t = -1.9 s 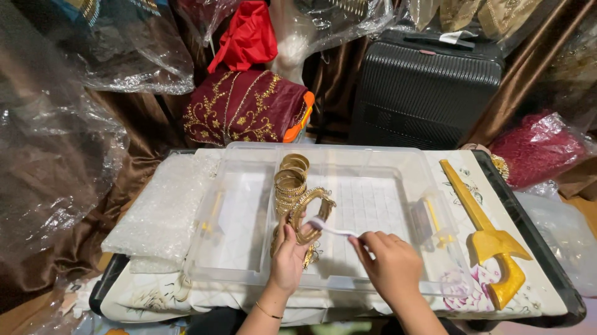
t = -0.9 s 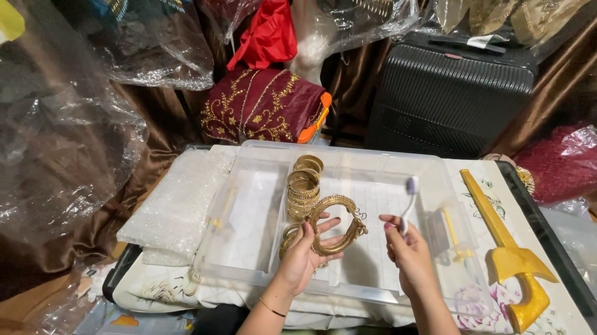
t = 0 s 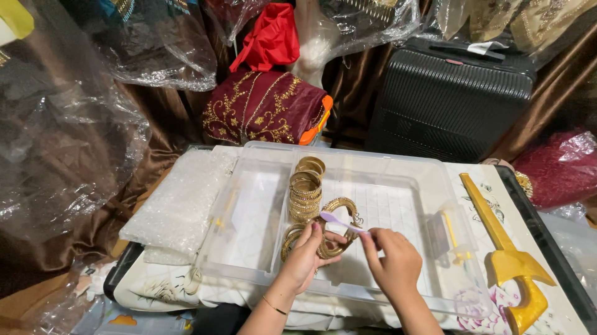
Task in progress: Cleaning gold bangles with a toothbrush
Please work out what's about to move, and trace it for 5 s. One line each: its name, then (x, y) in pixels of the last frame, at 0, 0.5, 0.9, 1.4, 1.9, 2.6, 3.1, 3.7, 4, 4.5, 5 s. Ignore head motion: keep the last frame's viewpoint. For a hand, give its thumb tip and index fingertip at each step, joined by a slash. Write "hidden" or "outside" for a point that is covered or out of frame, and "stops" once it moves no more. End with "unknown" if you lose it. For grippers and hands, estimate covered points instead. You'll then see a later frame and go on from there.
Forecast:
purple and white toothbrush: (356, 230) (371, 250) (359, 260) (347, 264) (376, 236) (390, 231) (386, 235) (385, 238) stops
thick ornate gold hinged bangle: (334, 226) (345, 227) (353, 228) (354, 228) (349, 236) (347, 237) (348, 235) (345, 239) (345, 241) stops
left hand: (315, 225)/(333, 222) (335, 234)/(347, 223) (343, 240)/(353, 232) (345, 242)/(351, 230) (340, 245)/(350, 230) (346, 240)/(341, 237) (345, 236)/(341, 232) (338, 235)/(337, 231) (338, 237)/(338, 234) (336, 240)/(337, 239) (336, 240)/(337, 239)
right hand: (366, 233)/(370, 238) (354, 240)/(357, 233) (354, 251)/(351, 232) (354, 242)/(350, 230) (366, 232)/(368, 212) (370, 235)/(363, 230) (366, 239)/(361, 232) (365, 241)/(359, 234) (365, 242)/(360, 233) (363, 245)/(358, 238) (364, 246)/(359, 239)

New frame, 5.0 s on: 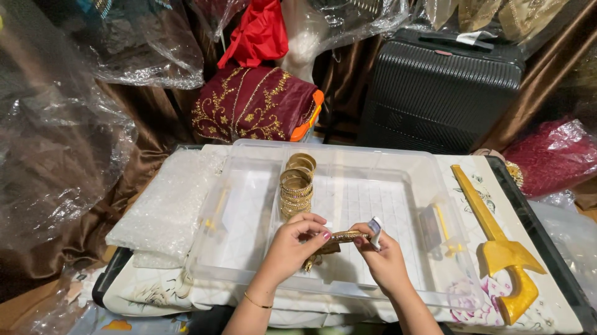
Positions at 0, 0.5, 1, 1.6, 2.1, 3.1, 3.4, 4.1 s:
left hand: (326, 237)/(327, 236) (326, 240)/(326, 241) (325, 243)/(329, 244) (326, 244)/(331, 246) (327, 245)/(330, 244) (327, 246)/(337, 246) stops

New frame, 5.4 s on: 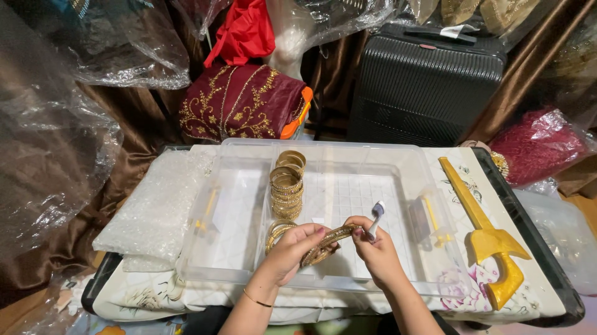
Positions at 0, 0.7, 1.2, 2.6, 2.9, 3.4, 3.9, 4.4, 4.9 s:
purple and white toothbrush: (374, 226) (375, 223) (373, 223) (350, 217) (361, 208) (361, 215) (363, 219) (358, 228) (382, 214)
thick ornate gold hinged bangle: (328, 240) (329, 239) (334, 235) (313, 223) (309, 218) (295, 214) (316, 217) (315, 216) (324, 228)
left hand: (323, 233)/(333, 235) (324, 235)/(334, 236) (330, 236)/(336, 240) (293, 215)/(306, 208) (284, 212)/(298, 205) (276, 211)/(288, 210) (303, 238)/(316, 221) (303, 239)/(315, 222) (316, 239)/(322, 224)
right hand: (353, 233)/(346, 226) (354, 230)/(346, 227) (353, 229)/(345, 227) (353, 225)/(355, 231) (365, 216)/(369, 228) (365, 224)/(365, 234) (374, 228)/(378, 235) (366, 234)/(372, 239) (356, 231)/(362, 202)

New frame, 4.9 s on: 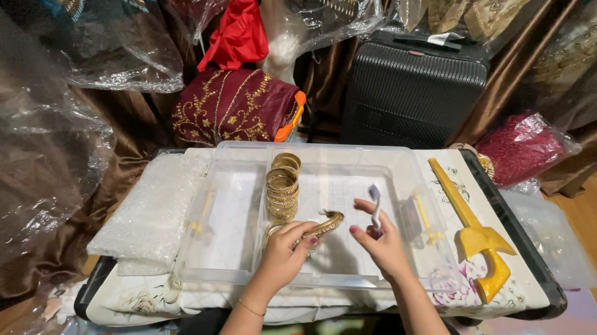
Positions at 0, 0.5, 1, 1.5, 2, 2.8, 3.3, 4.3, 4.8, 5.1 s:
purple and white toothbrush: (376, 214) (363, 226) (361, 225) (363, 224) (380, 220) (389, 217) (381, 215) (340, 226) stops
thick ornate gold hinged bangle: (320, 229) (327, 238) (324, 243) (322, 244) (333, 230) (340, 219) (333, 219) (307, 211) (303, 209) (307, 215)
left hand: (313, 239)/(318, 224) (318, 236)/(327, 238) (317, 242)/(327, 237) (315, 235)/(328, 234) (316, 240)/(319, 224) (322, 235)/(329, 226) (306, 226)/(319, 228) (308, 233)/(295, 209) (306, 232)/(283, 209) (306, 237)/(294, 218)
right hand: (351, 231)/(356, 203) (343, 239)/(338, 227) (342, 238)/(338, 227) (343, 237)/(338, 227) (358, 223)/(349, 219) (365, 219)/(356, 221) (361, 222)/(355, 225) (348, 229)/(358, 245) (343, 234)/(356, 253) (346, 229)/(362, 245)

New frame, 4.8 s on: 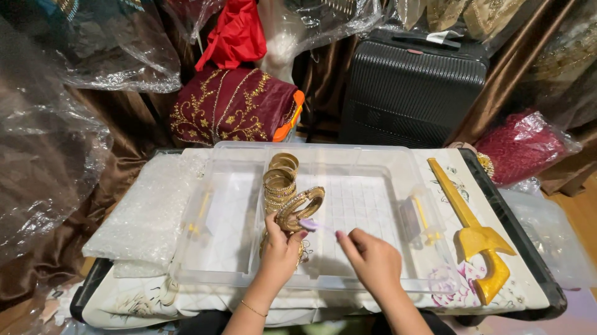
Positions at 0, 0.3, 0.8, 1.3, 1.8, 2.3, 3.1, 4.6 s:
purple and white toothbrush: (333, 233) (336, 230) (332, 227) (341, 217) (343, 218) (340, 234) (296, 222) (338, 224)
thick ornate gold hinged bangle: (300, 210) (304, 217) (302, 218) (306, 223) (308, 223) (292, 209) (292, 234) (289, 245)
left hand: (303, 234)/(280, 211) (303, 239)/(291, 220) (301, 241)/(288, 220) (304, 248)/(292, 224) (307, 248)/(294, 224) (291, 234)/(276, 213) (282, 241)/(278, 233) (265, 250)/(267, 242)
right hand: (340, 236)/(354, 255) (343, 231)/(359, 247) (338, 229)/(356, 240) (347, 217)/(363, 228) (347, 217)/(366, 231) (341, 239)/(354, 249) (311, 233)/(309, 233) (358, 233)/(357, 229)

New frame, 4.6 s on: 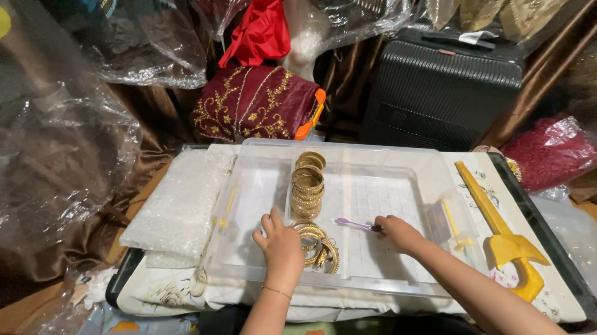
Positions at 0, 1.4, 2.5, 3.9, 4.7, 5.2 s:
thick ornate gold hinged bangle: (312, 244) (312, 240) (306, 194) (268, 228) (267, 239) (263, 239)
thick ornate gold hinged bangle: (310, 254) (308, 249) (264, 204) (243, 237) (244, 244) (240, 244)
left hand: (288, 248)/(290, 240) (291, 245)/(290, 240) (271, 208)/(262, 184) (237, 246)/(229, 245) (233, 258)/(233, 261) (231, 258)/(232, 258)
right hand: (380, 236)/(378, 231) (323, 240)/(329, 231) (326, 190)/(329, 189) (263, 214)/(264, 210) (267, 221)/(260, 220) (273, 217)/(265, 220)

